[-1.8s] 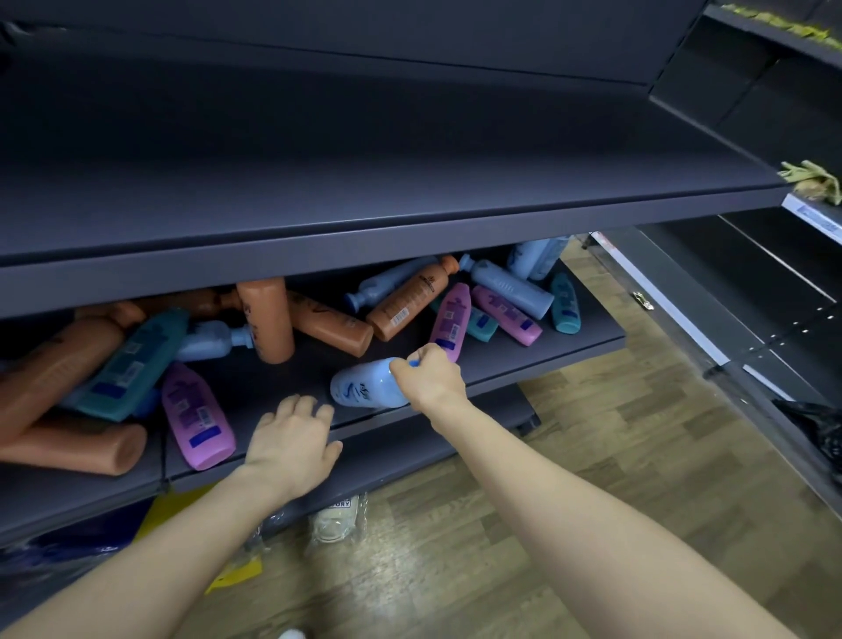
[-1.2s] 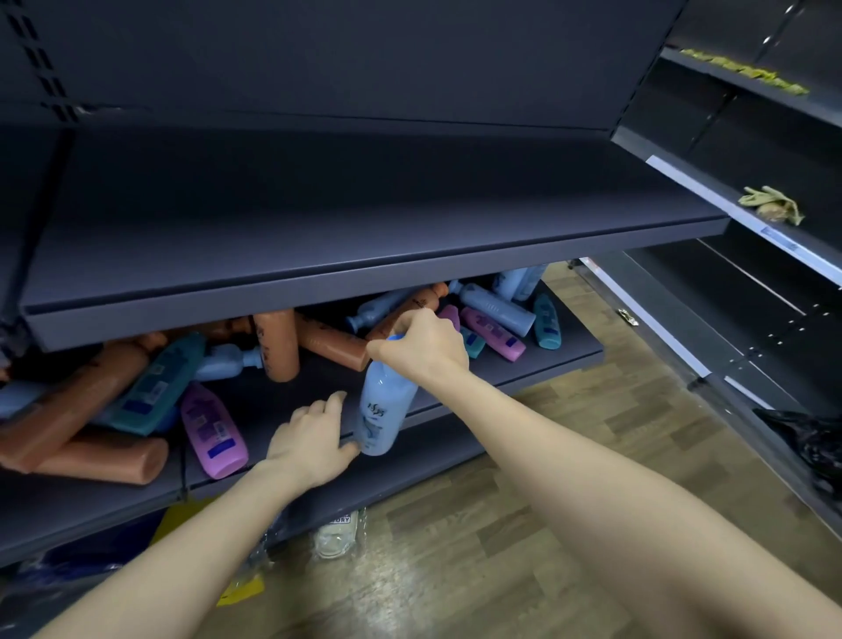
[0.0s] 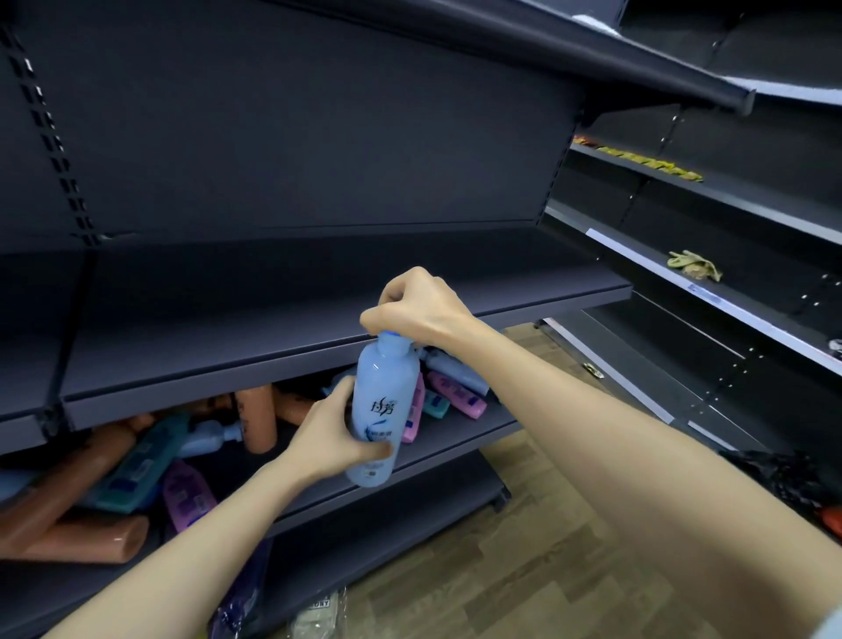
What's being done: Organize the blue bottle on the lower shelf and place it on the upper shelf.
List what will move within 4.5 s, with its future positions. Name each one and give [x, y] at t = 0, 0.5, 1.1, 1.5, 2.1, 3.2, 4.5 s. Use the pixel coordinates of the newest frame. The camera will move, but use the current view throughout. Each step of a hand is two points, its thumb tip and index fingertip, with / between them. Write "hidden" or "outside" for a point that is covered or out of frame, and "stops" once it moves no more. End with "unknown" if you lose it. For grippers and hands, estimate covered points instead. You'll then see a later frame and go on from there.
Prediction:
light blue shampoo bottle: [382, 410] [367, 381] [340, 360] [318, 361] [203, 360] outside outside
left hand: [390, 451]/[376, 396] [376, 423]/[368, 367] [365, 406]/[340, 340] [344, 407]/[317, 348] [234, 401]/[191, 347] outside outside
right hand: [371, 327]/[389, 330] [338, 261]/[368, 281] [366, 324]/[366, 312] [293, 386]/[324, 325] [171, 387]/[202, 322] outside outside

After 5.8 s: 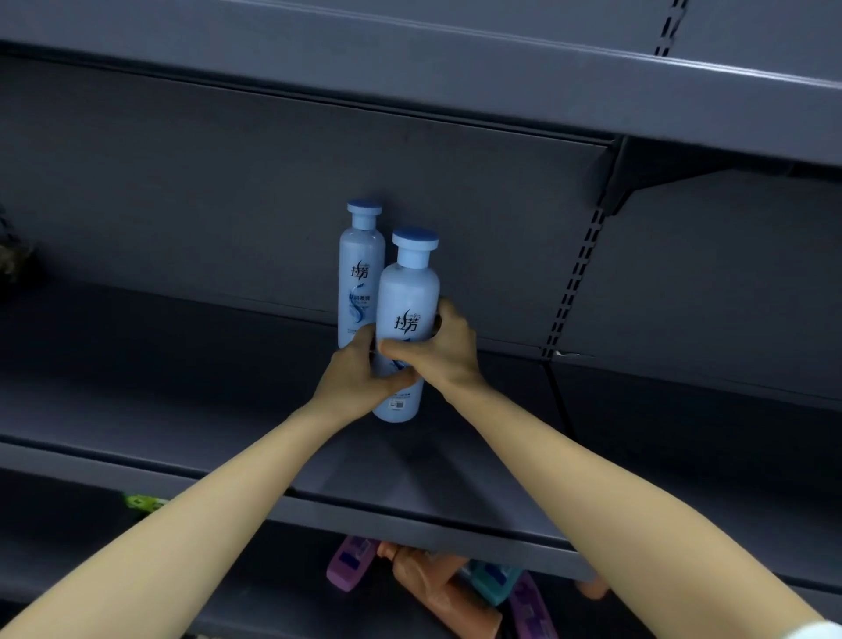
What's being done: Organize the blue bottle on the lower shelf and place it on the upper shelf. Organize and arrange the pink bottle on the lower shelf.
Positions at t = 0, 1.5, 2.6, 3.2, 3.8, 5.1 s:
light blue shampoo bottle: [405, 332] [404, 290] stops
left hand: [417, 371]/[398, 336] [337, 342]/[321, 311] [343, 345]/[330, 315] [346, 361]/[337, 324] [369, 380]/[358, 340] [366, 542]/[343, 470]
right hand: [379, 348]/[409, 312] [387, 301]/[413, 277] [388, 300]/[417, 276] [384, 356]/[406, 355] [396, 386]/[429, 369] [413, 561]/[450, 516]

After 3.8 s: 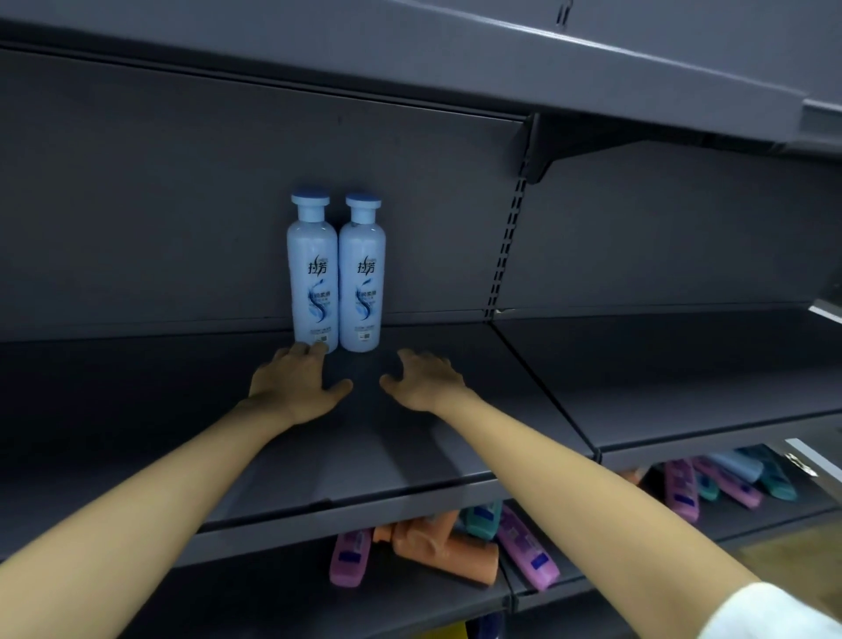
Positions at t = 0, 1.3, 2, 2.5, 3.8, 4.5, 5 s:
left hand: [354, 376]/[325, 339] [425, 520]/[375, 466] outside/[310, 577] outside outside outside/[693, 626] outside/[752, 590]
right hand: [381, 375]/[401, 352] [471, 519]/[479, 472] outside/[444, 578] outside outside outside outside

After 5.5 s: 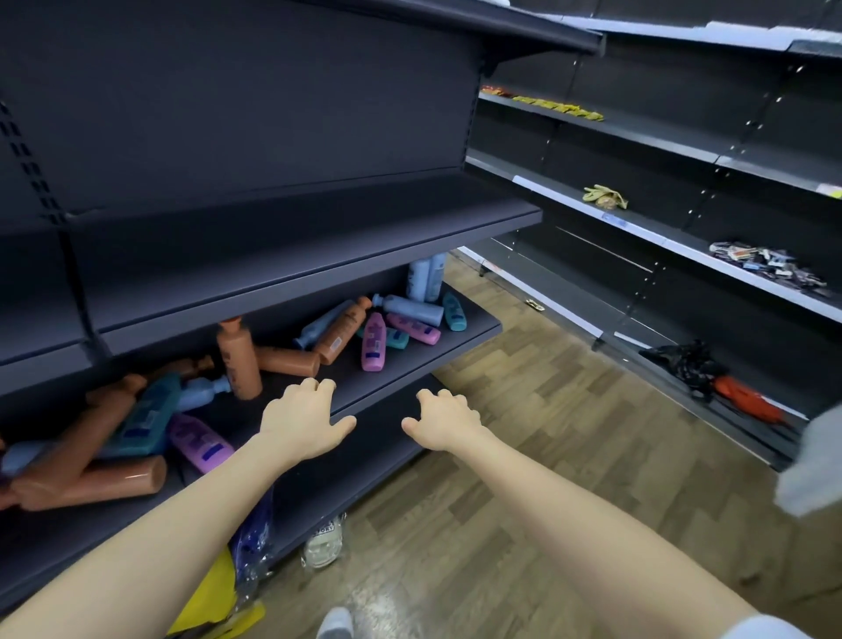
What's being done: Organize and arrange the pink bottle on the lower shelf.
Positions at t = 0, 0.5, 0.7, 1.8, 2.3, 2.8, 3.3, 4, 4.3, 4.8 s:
left hand: [355, 410]/[331, 381] [393, 370]/[375, 347] [402, 359]/[386, 338] [454, 334]/[438, 320] [497, 332]/[478, 318] [479, 344]/[458, 334] [453, 381]/[433, 375] [441, 358]/[428, 352] [430, 346]/[419, 338] [417, 338]/[408, 325]
right hand: [407, 417]/[422, 400] [434, 379]/[447, 370] [440, 368]/[452, 365] [483, 337]/[496, 338] [517, 330]/[523, 329] [492, 344]/[495, 342] [465, 381]/[470, 382] [445, 362]/[449, 360] [437, 339]/[440, 330] [418, 339]/[423, 327]

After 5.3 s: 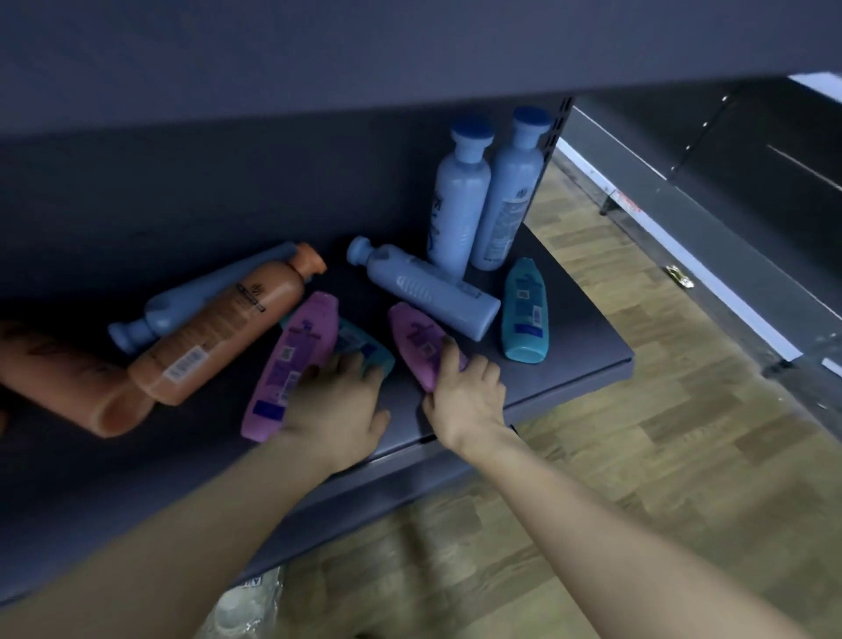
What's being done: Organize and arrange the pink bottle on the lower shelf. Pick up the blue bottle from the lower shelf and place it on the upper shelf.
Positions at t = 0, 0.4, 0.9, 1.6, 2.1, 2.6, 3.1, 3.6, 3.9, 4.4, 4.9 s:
flat pink bottle: [425, 347] [279, 379] [81, 496] [65, 477] [51, 474] stops
light blue shampoo bottle: [429, 290] [429, 290] [429, 290] [429, 290] [429, 290] [429, 290] [421, 284] [438, 308] [449, 354] [340, 428] outside
left hand: [392, 397]/[377, 356] [306, 466]/[280, 419] [23, 595]/outside [69, 530]/[42, 485] [309, 435]/[276, 407] [406, 439]/[373, 400] [422, 373]/[390, 344] [432, 398]/[400, 365] [414, 447]/[381, 412] [328, 520]/[318, 483] outside
right hand: [431, 386]/[448, 326] [322, 454]/[325, 381] [140, 586]/[120, 499] [131, 502]/[123, 435] [368, 393]/[365, 338] [447, 334]/[445, 288] [452, 329]/[451, 269] [452, 345]/[471, 317] [461, 375]/[468, 363] [383, 471]/[369, 467] outside

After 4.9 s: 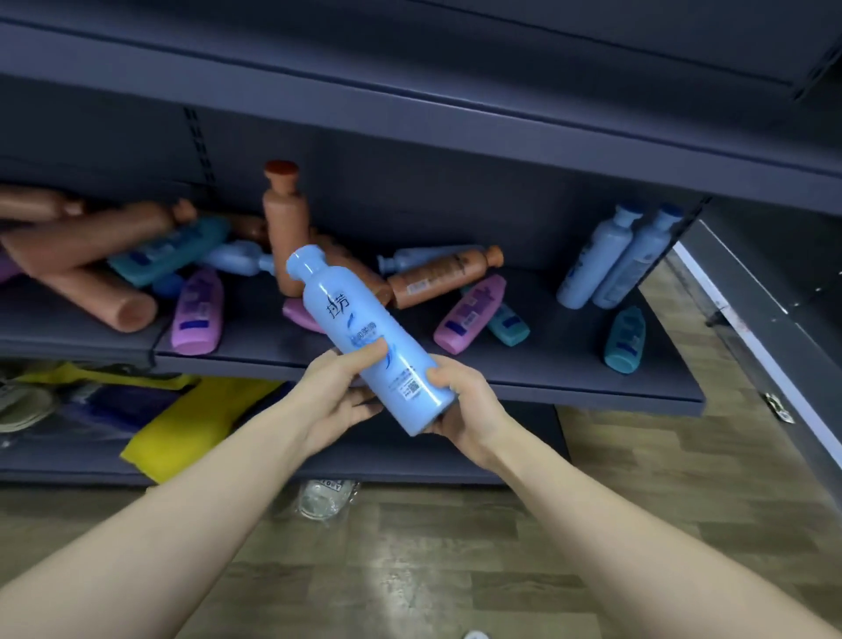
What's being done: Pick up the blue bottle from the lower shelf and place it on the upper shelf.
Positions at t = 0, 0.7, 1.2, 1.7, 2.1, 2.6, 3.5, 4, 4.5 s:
light blue shampoo bottle: [372, 345] [211, 376] [175, 315] outside hidden hidden hidden hidden hidden
left hand: [389, 347]/[389, 345] [250, 381]/[231, 367] [254, 330]/[184, 315] [71, 315]/outside unknown
right hand: [424, 381]/[396, 368] [278, 408]/[260, 402] [231, 385]/[238, 332] outside unknown

